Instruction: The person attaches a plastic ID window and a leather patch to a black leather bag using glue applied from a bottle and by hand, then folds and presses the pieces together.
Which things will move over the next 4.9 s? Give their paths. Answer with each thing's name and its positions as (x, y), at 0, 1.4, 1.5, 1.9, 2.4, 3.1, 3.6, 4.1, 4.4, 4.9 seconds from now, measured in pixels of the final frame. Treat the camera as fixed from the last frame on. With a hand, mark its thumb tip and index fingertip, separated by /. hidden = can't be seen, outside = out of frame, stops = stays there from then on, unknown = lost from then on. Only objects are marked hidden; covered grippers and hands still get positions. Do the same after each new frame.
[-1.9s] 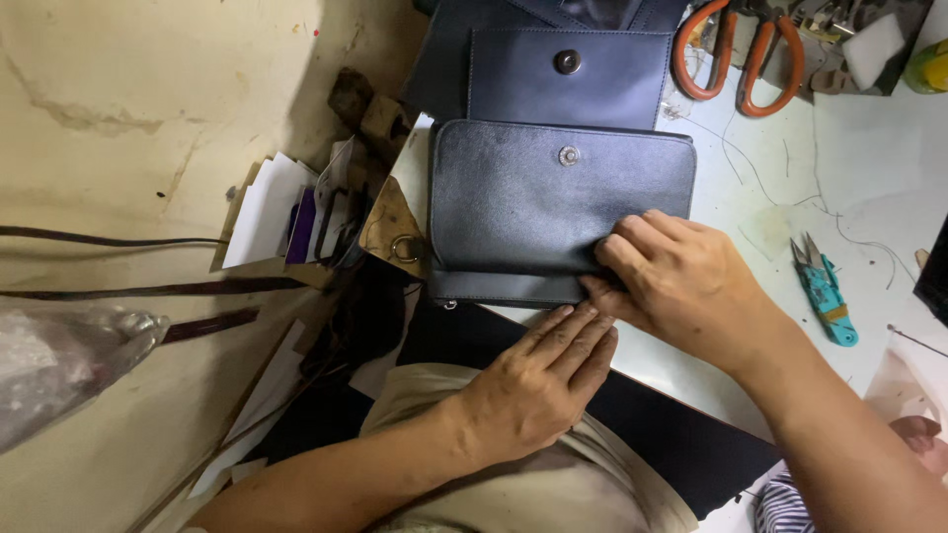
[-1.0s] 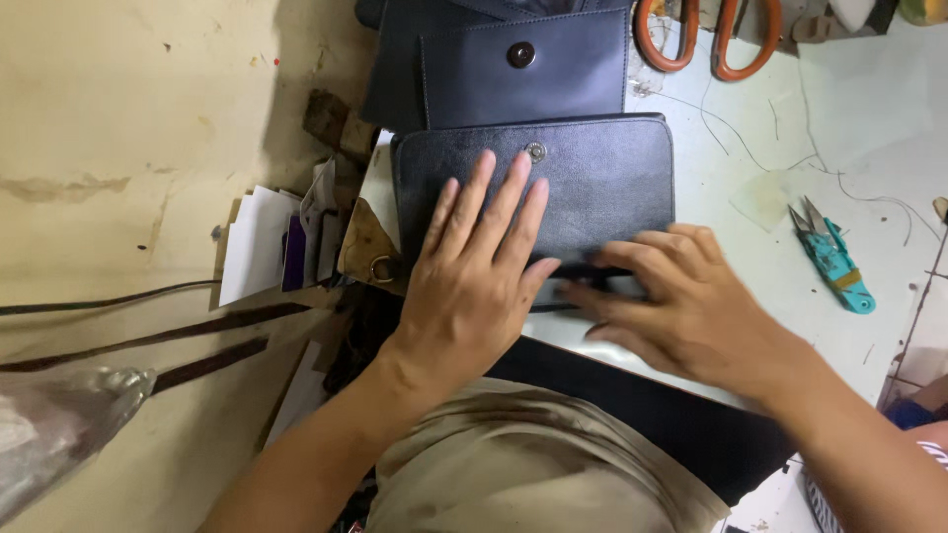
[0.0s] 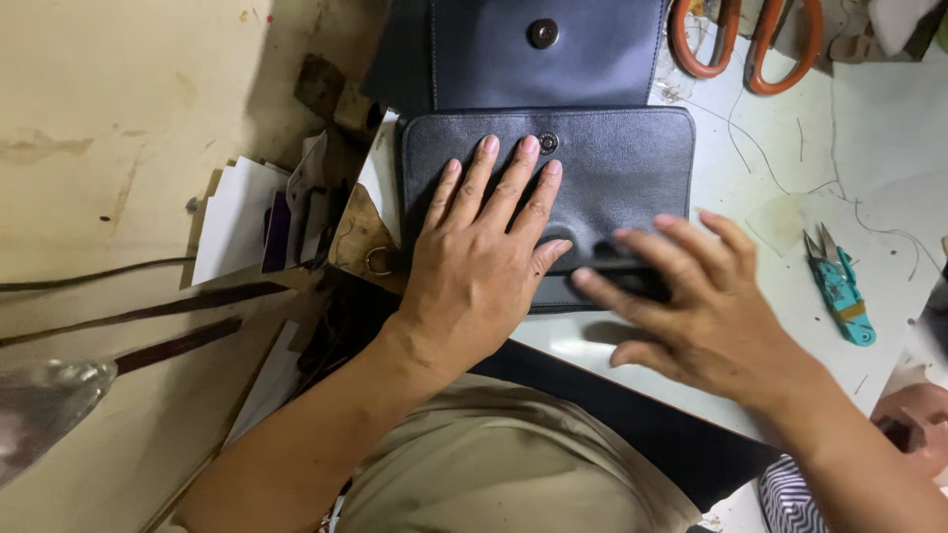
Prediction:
right hand: (605, 362)/(581, 282) (615, 363)/(577, 298) (596, 353)/(558, 284) (604, 361)/(572, 286) (643, 347)/(610, 280) (629, 361)/(608, 281) (668, 347)/(641, 278) (660, 368)/(644, 285) (677, 357)/(662, 282) (633, 373)/(624, 290)

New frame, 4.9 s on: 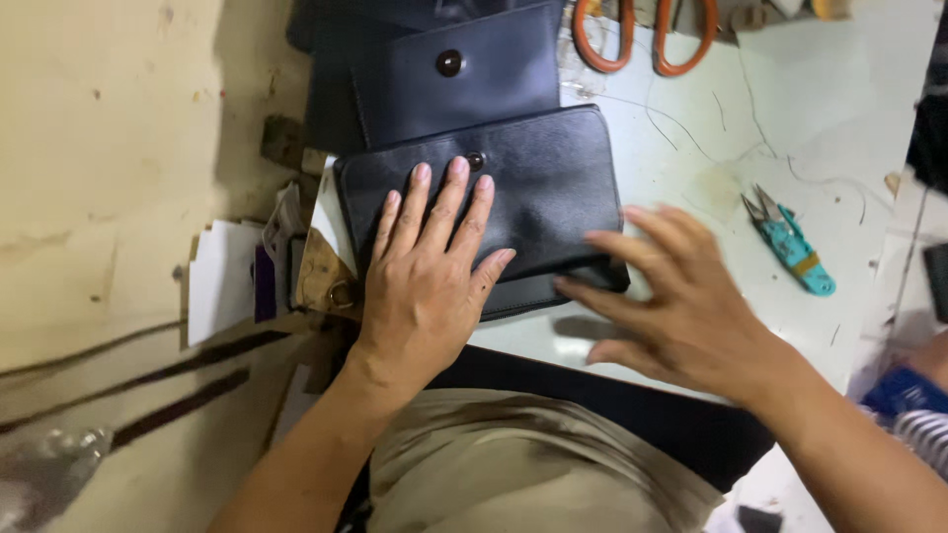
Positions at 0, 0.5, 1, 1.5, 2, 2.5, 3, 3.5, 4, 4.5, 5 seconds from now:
left hand: (509, 254)/(488, 182) (513, 257)/(494, 183) (517, 259)/(496, 182) (530, 265)/(523, 218) (536, 281)/(533, 227) (600, 297)/(619, 263) (646, 227)/(635, 218) (638, 215)/(622, 218) (631, 210)/(615, 213) stops
right hand: (584, 362)/(560, 285) (589, 342)/(582, 271) (618, 315)/(634, 268) (617, 286)/(652, 260) (634, 264)/(639, 255) (634, 299)/(633, 272) (628, 288)/(637, 248) (586, 263)/(626, 260) (655, 252)/(653, 248) (613, 266)/(636, 257) (657, 244)/(649, 245)

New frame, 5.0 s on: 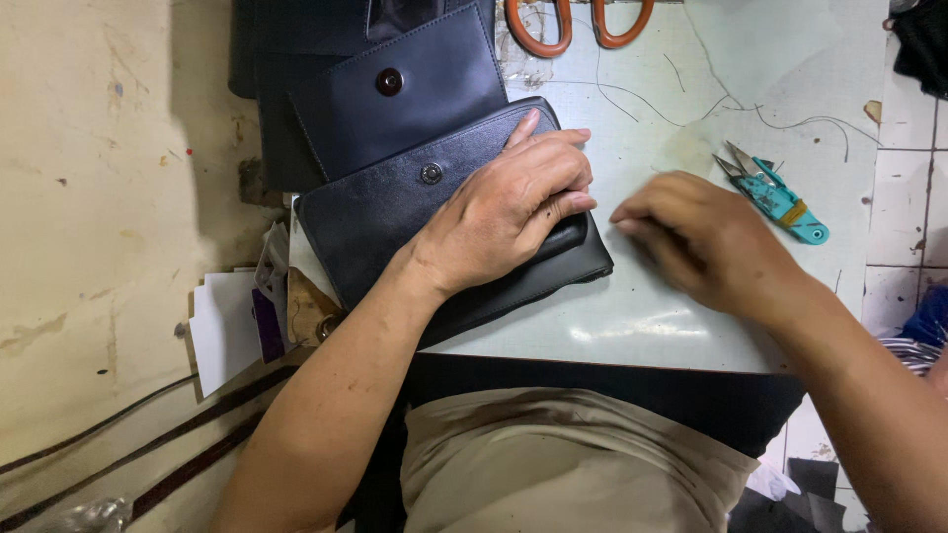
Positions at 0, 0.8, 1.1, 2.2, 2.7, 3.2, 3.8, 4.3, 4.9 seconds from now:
left hand: (588, 201)/(575, 205) (598, 198)/(581, 204) (600, 201)/(579, 204) (595, 203)/(575, 209) (593, 204)/(577, 209) (596, 205)/(577, 207) (582, 161)/(585, 178) (586, 165)/(581, 181) (568, 154)/(579, 179)
right hand: (629, 225)/(622, 226) (604, 272)/(613, 267) (604, 279)/(620, 265) (611, 267)/(617, 262) (628, 284)/(627, 275) (615, 274)/(617, 278) (652, 230)/(615, 230) (613, 272)/(600, 272) (592, 273)/(600, 248)

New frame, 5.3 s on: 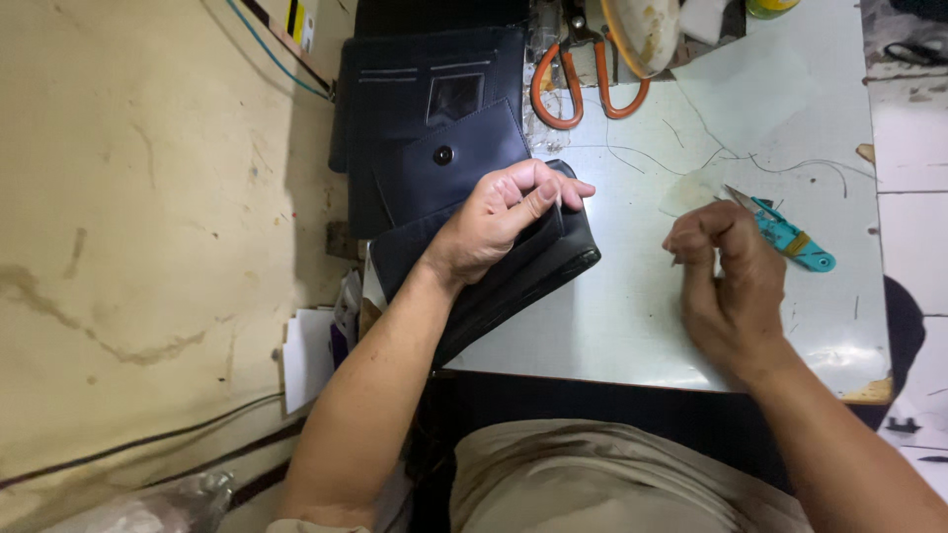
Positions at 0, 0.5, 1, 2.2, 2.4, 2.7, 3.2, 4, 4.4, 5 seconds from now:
black leather bag with snap flap: (478, 262) (485, 259) (479, 266) (461, 274) (480, 269) (461, 270) (449, 270) (439, 275) (437, 278) (466, 267)
left hand: (559, 184)/(571, 206) (571, 186)/(580, 207) (536, 380)/(536, 359) (431, 345)/(381, 347) (424, 341)/(397, 355) (365, 351)/(378, 340) (406, 361)/(378, 330) (405, 369)/(377, 333) (407, 373)/(381, 346) (423, 360)/(427, 360)
right hand: (694, 225)/(685, 242) (665, 250)/(660, 296) (725, 264)/(716, 264) (645, 266)/(640, 290) (660, 254)/(658, 250) (509, 331)/(508, 305) (448, 333)/(457, 308) (392, 348)/(412, 339) (398, 355)/(413, 341) (496, 342)/(503, 327)

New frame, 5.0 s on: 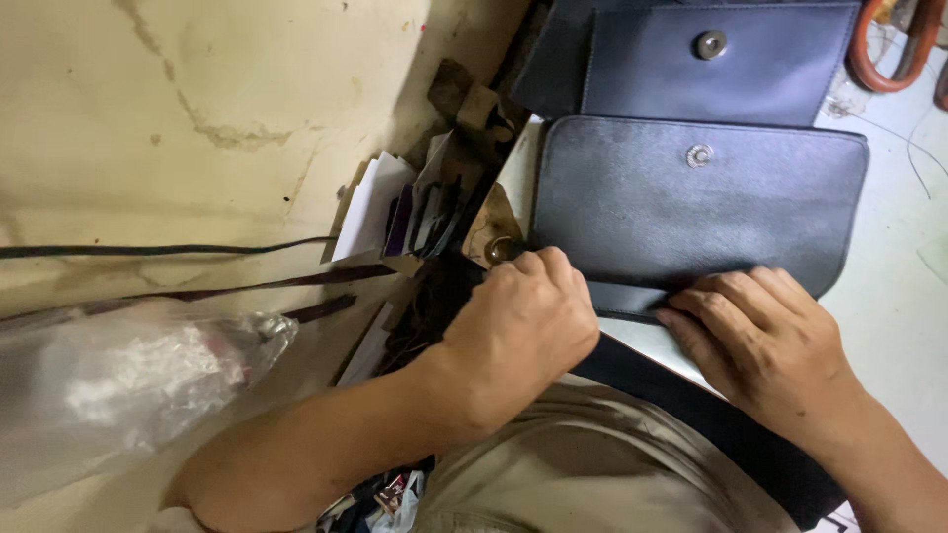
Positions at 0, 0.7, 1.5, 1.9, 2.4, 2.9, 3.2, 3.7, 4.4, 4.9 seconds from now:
black leather bag with snap flap: (690, 219) (696, 223) (686, 220) (676, 222) (679, 230) (695, 230) (691, 227) (786, 259) (774, 262) (749, 264)
left hand: (549, 293)/(548, 293) (475, 258)/(482, 271) (513, 253)/(534, 241) (517, 257)/(533, 242) (510, 264)/(523, 243) (565, 316)/(555, 235) (570, 316)/(565, 250) (715, 428)/(756, 393) (681, 351)/(681, 270) (653, 344)/(598, 288)
right hand: (659, 318)/(678, 306) (637, 299)/(652, 283) (561, 278)/(553, 270) (548, 287)/(545, 272) (555, 287)/(557, 275) (563, 346)/(549, 286) (806, 358)/(800, 322) outside outside (850, 371)/(843, 371)

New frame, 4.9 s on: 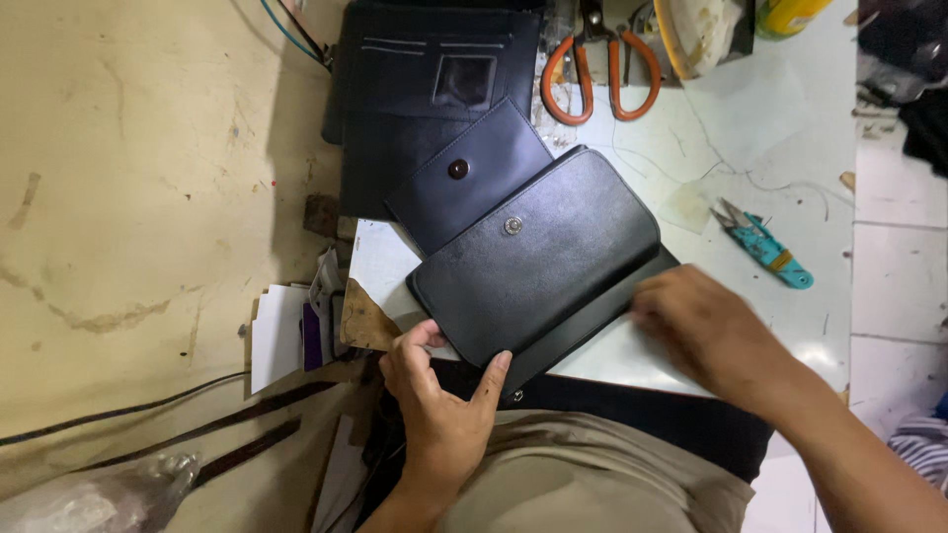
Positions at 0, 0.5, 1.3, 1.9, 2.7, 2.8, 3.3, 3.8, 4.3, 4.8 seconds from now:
black leather bag with snap flap: (544, 271) (406, 250) (526, 287) (521, 282) (516, 282) (503, 292) (484, 239) stops
small translucent plastic piece: (687, 207) (687, 207) (687, 207) (687, 207) (687, 207) (687, 207) (687, 207) (694, 205) (707, 281) (714, 249)
left hand: (503, 358)/(439, 331) (244, 357)/(216, 342) (406, 226)/(405, 208) (458, 272)/(421, 204) (448, 235)/(440, 206) (431, 247)/(381, 209) (396, 171)/(359, 120) (539, 240)/(536, 245) (690, 291)/(682, 289) (709, 267)/(693, 262)
right hand: (641, 321)/(639, 323) (838, 249)/(814, 303) (765, 207)/(717, 223) (632, 248)/(625, 266) (573, 288)/(562, 236) (648, 229)/(624, 206) (776, 123)/(813, 149) (700, 208)/(707, 209) (844, 182)/(826, 259) (713, 267)/(708, 217)

